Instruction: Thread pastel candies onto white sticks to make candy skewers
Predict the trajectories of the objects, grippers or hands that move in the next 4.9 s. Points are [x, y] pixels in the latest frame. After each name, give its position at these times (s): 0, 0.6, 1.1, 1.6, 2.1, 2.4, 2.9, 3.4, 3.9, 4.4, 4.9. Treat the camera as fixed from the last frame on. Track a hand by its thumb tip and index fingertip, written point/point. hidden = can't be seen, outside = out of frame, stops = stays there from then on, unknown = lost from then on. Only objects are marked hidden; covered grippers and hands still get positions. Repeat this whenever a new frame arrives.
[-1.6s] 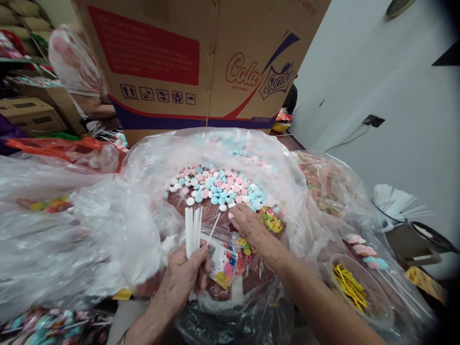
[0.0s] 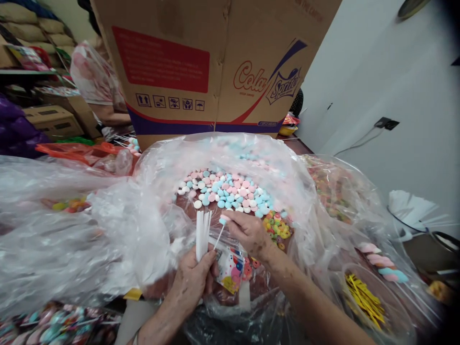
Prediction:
pink and blue candy pair: [224, 219] [217, 242] [216, 243] [217, 242] [220, 244] [220, 244] [217, 246] [216, 242] stops
yellowish ring candy: hidden hidden hidden hidden [242, 220] [232, 218] [221, 239] [220, 233] stops
left hand: [217, 249]/[215, 260] [217, 250]/[213, 268] [216, 250]/[213, 268] [217, 251]/[214, 269] [221, 251]/[216, 266] [219, 251]/[217, 260] [221, 248]/[216, 263] [217, 247]/[212, 264] stops
right hand: [229, 223]/[217, 215] [248, 224]/[239, 217] [274, 234]/[270, 238] [257, 222]/[255, 225] [241, 222]/[242, 220] [231, 223]/[232, 217] [226, 243]/[215, 243] [241, 210]/[239, 208] [231, 208]/[226, 208] [242, 218]/[240, 218] [241, 224]/[239, 226]

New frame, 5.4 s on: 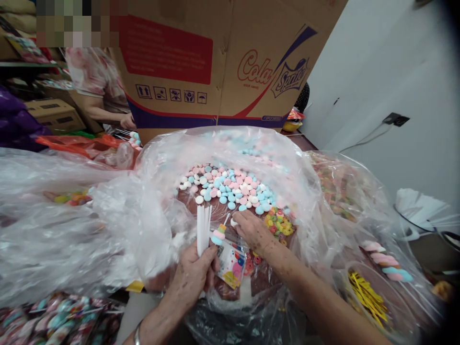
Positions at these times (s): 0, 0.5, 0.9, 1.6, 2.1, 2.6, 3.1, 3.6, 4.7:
white skewer stick: [222, 228] [225, 230] [226, 230] [221, 230] [221, 233] [224, 234] [227, 236] [227, 236] [222, 235]
yellowish ring candy: [222, 228] [225, 230] [226, 230] [221, 229] [221, 234] [224, 235] [227, 237] [226, 237] [222, 236]
white candy pair: [234, 221] [242, 210] [235, 212] [225, 220] [224, 227] [227, 228] [231, 231] [230, 230] [225, 231]
yellow ring candy: hidden hidden hidden hidden hidden hidden [247, 214] [240, 215] [228, 226]
right hand: [239, 225]/[233, 228] [244, 211]/[246, 208] [235, 213]/[237, 208] [232, 226]/[218, 215] [249, 216]/[240, 207] [271, 223]/[267, 226] [248, 213]/[244, 210] [240, 219]/[238, 212] [233, 227]/[223, 227]

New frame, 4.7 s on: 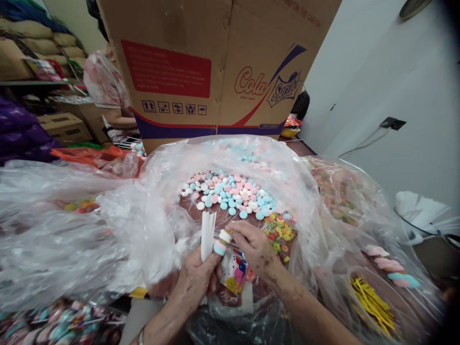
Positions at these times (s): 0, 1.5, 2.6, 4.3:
pink and blue candy pair: hidden [245, 220] [242, 219] [229, 230]
right hand: [234, 232]/[224, 232] [247, 218]/[250, 218] [244, 220]/[244, 221] [228, 238]/[222, 221]

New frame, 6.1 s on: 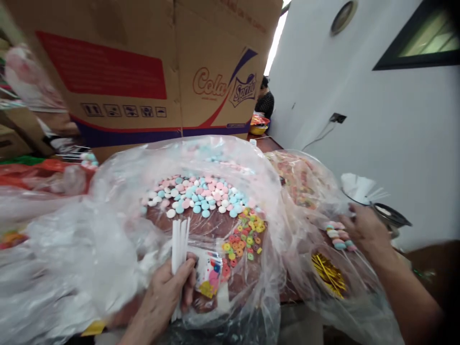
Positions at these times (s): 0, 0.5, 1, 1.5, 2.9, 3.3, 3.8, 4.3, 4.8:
left hand: [197, 257]/[196, 273] [195, 258]/[195, 283] [194, 256]/[195, 283] [192, 255]/[191, 280] [191, 256]/[191, 274] stops

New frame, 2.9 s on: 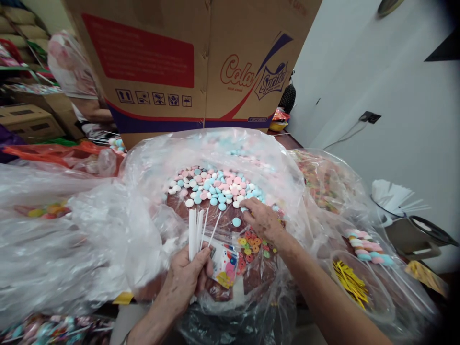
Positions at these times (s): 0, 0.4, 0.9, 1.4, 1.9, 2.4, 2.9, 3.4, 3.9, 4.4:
blue and white candy pair: [236, 221] [235, 222] [235, 218] [236, 216] [234, 217] [231, 209] [226, 210] [222, 214] [219, 223] [215, 234]
right hand: [246, 213]/[238, 212] [236, 224]/[231, 225] [243, 212]/[234, 208] [238, 218]/[235, 218] [238, 222]/[233, 223] [231, 208]/[232, 206] [227, 211]/[222, 206] [226, 216]/[216, 209] [223, 227]/[209, 221] [254, 219]/[249, 221]

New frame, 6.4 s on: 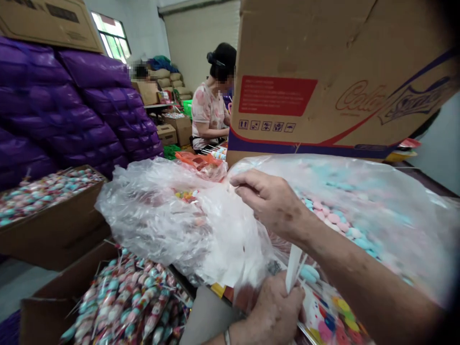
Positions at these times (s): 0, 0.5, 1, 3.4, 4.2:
right hand: [239, 187]/[226, 188] [365, 281]/[357, 289] [355, 290]/[354, 295] [338, 250]/[323, 243] [311, 243]/[301, 239]

